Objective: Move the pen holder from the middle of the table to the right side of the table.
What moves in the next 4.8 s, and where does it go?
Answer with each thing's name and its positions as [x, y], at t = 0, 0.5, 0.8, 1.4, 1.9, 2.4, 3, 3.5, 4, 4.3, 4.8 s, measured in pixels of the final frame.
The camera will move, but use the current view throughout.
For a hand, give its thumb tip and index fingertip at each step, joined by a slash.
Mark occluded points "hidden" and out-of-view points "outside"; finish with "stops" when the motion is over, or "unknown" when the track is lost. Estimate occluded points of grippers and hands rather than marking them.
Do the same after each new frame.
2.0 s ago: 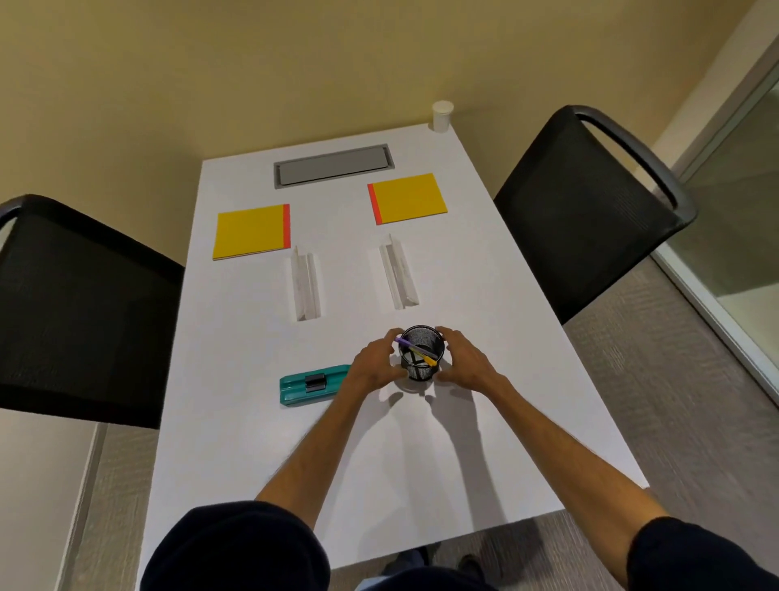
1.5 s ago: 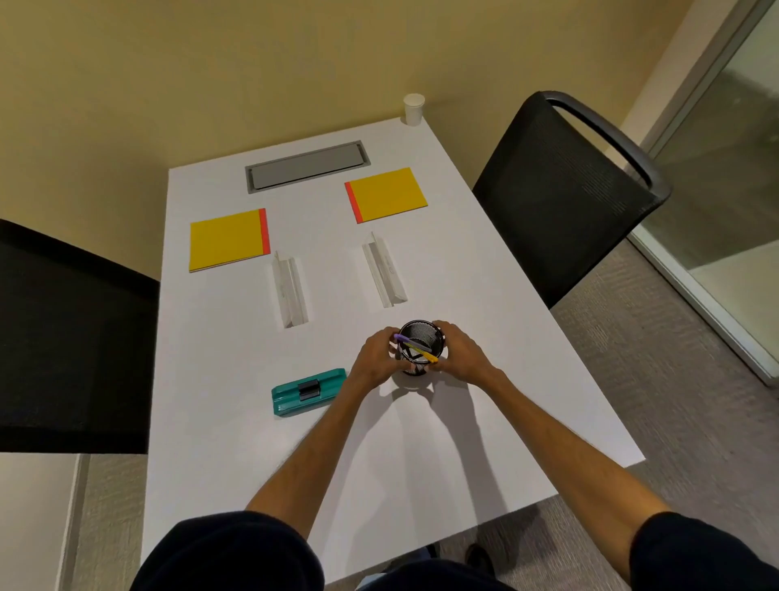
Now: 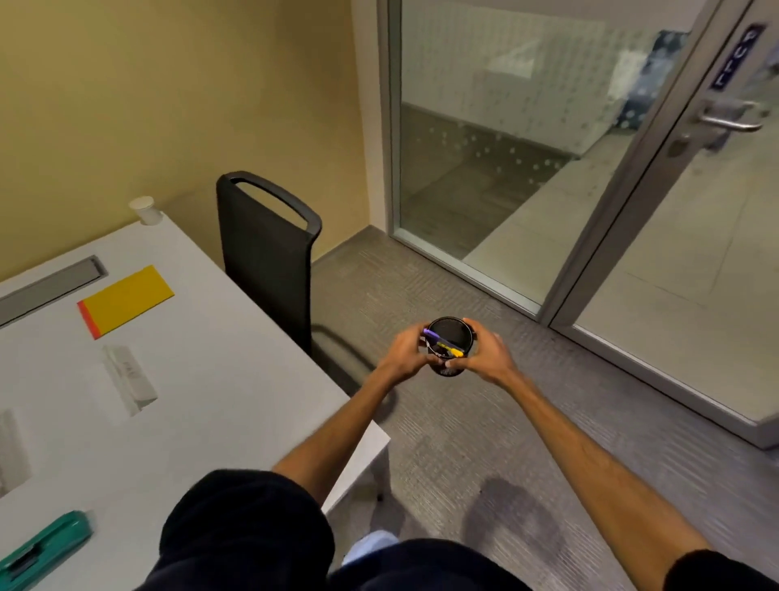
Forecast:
black mesh pen holder: [448, 345] [493, 301] [488, 250] [435, 195] [380, 152] [307, 150] [217, 153] [152, 168] [106, 181] [90, 204] [41, 240]
left hand: [439, 364]/[432, 329] [489, 316]/[478, 288] [484, 262]/[473, 241] [432, 201]/[422, 191] [382, 155]/[367, 149] [313, 149]/[294, 146] [225, 147]/[205, 148] [163, 153]/[137, 156] [119, 160]/[90, 165] [102, 182]/[72, 190] [50, 216]/[19, 226]
right hand: [445, 368]/[463, 322] [494, 321]/[505, 286] [488, 265]/[494, 240] [439, 201]/[438, 182] [388, 152]/[380, 139] [317, 147]/[303, 135] [231, 145]/[207, 136] [168, 154]/[138, 149] [125, 162]/[86, 159] [109, 182]/[71, 182] [58, 218]/[18, 217]

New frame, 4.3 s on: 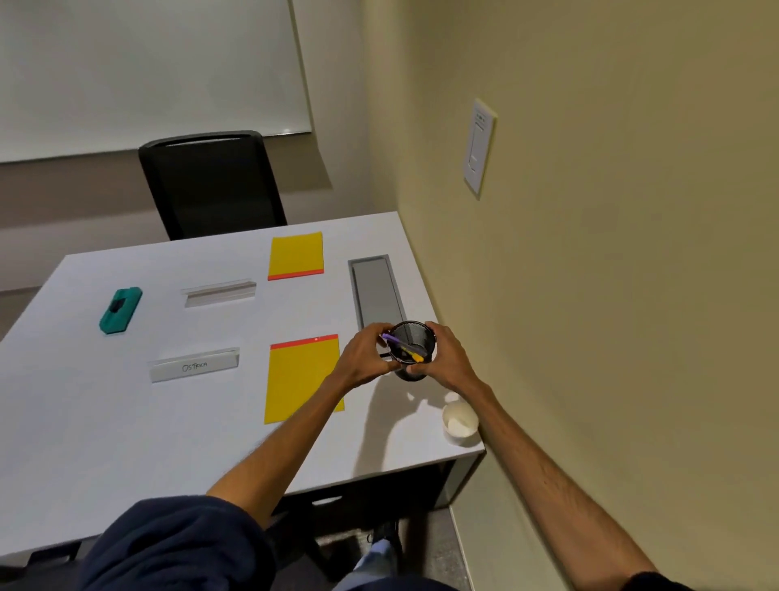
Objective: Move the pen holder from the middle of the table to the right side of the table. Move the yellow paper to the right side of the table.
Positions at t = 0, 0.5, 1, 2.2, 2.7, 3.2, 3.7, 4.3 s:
black mesh pen holder: [411, 350] [413, 308] [409, 295] stops
left hand: [404, 364]/[393, 328] [407, 311]/[400, 287] [402, 294]/[396, 275] [396, 293]/[393, 270] [350, 320]/[344, 296] [309, 356]/[297, 343] [293, 374]/[265, 376] [287, 377]/[265, 386]
right hand: [409, 373]/[424, 328] [410, 318]/[426, 285] [404, 297]/[419, 274] [408, 301]/[423, 272] [386, 308]/[390, 285] [340, 344]/[346, 328] [323, 367]/[335, 350] [326, 373]/[336, 349]

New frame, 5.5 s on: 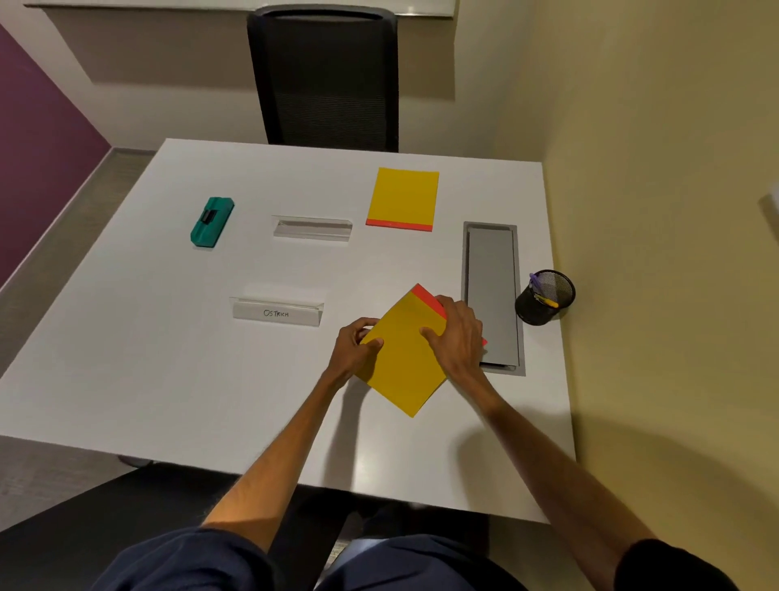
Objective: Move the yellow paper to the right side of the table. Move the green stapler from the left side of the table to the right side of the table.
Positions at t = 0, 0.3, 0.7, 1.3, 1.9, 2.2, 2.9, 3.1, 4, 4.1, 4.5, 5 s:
yellow paper pad with red strip: [411, 350] [426, 359] [463, 355] [504, 368] [506, 371] [508, 368] [515, 362] stops
left hand: [377, 342]/[378, 330] [373, 371]/[367, 360] [416, 343]/[406, 325] [471, 362]/[474, 329] [490, 422]/[486, 358] [492, 411]/[492, 352] [493, 401]/[501, 355] [493, 400]/[498, 354] [519, 403]/[518, 382] [521, 410]/[523, 393] [513, 439]/[522, 420] [518, 530]/[527, 473]
right hand: [420, 328]/[439, 300] [442, 334]/[455, 316] [495, 355]/[519, 330] [530, 385]/[566, 347] [494, 396]/[535, 359] [494, 402]/[530, 355] [510, 392]/[539, 349] [518, 387]/[540, 352] [556, 400]/[557, 385] [560, 406]/[558, 391] [566, 425]/[562, 410] [572, 483]/[583, 461]

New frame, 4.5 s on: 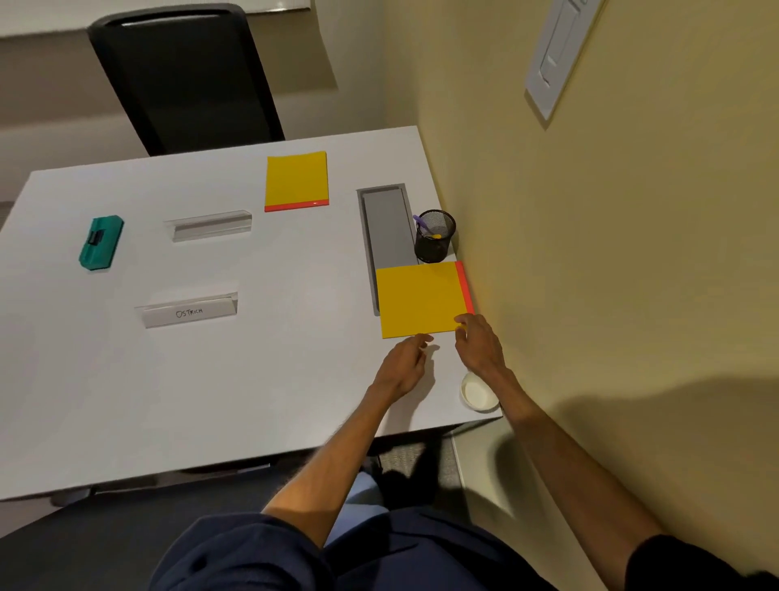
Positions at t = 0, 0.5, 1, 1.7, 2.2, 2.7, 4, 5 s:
left hand: [420, 353]/[427, 337] [437, 424]/[438, 377] [419, 441]/[414, 403] outside outside outside outside outside
right hand: [462, 329]/[459, 320] [471, 371]/[479, 353] [460, 422]/[472, 392] outside/[331, 573] outside outside outside outside

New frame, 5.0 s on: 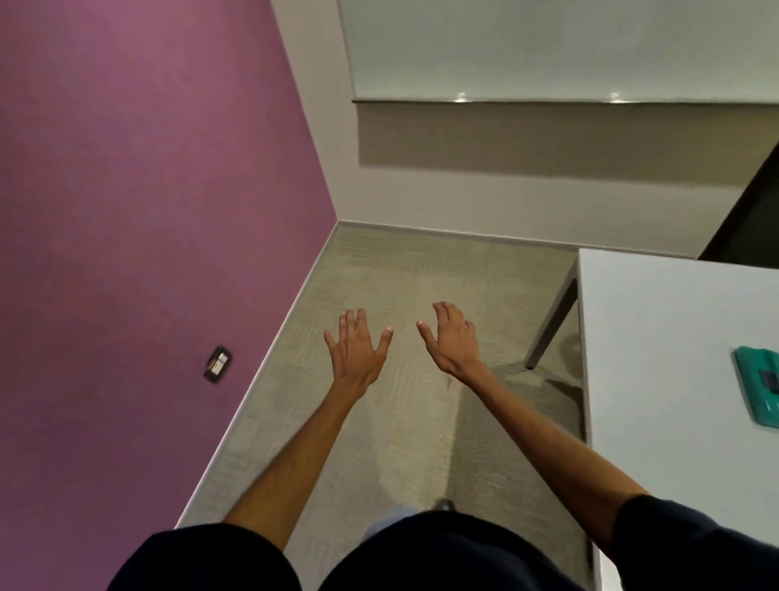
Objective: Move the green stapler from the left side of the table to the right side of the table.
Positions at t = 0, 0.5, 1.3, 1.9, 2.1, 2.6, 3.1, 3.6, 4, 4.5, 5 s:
green stapler: [761, 385] [761, 385] [761, 385] [761, 385] [761, 385] [766, 385] [754, 396] [741, 350] [694, 275] [646, 188] [681, 146]
left hand: [387, 329]/[358, 312] [449, 234]/[430, 225] [605, 182]/[598, 177] [733, 229]/[723, 237] outside/[764, 268] [770, 339]/outside [741, 353]/outside [736, 313]/[765, 317] [683, 239]/[705, 244] [631, 158]/[649, 162] [667, 129]/[687, 120]
right hand: [423, 322]/[437, 306] [490, 240]/[503, 235] [639, 200]/[656, 209] [761, 260]/outside [778, 293]/outside [756, 363]/outside [764, 376]/outside [738, 327]/outside [692, 255]/[726, 266] [642, 170]/[671, 175] [677, 131]/[705, 131]

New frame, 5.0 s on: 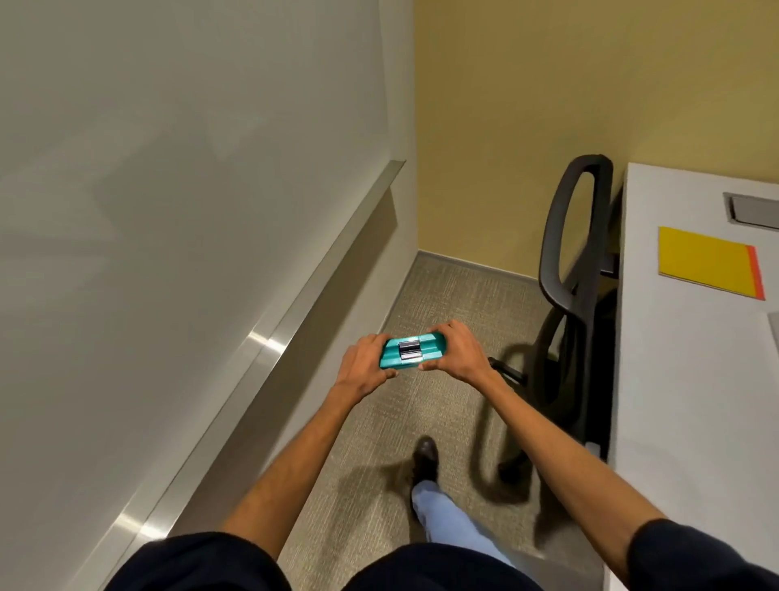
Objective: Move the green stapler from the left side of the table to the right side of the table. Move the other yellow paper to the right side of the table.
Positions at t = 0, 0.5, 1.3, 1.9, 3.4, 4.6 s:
green stapler: [411, 351] [411, 248] [488, 168] [594, 159] [763, 177] [761, 181]
left hand: [402, 371]/[392, 337] [399, 256]/[396, 235] [475, 164]/[482, 153] [578, 150]/[595, 140] [741, 179]/[748, 169] [747, 190]/[764, 181]
right hand: [420, 367]/[432, 334] [414, 256]/[427, 233] [488, 171]/[508, 159] [590, 156]/[611, 154] [778, 166]/outside [773, 190]/outside

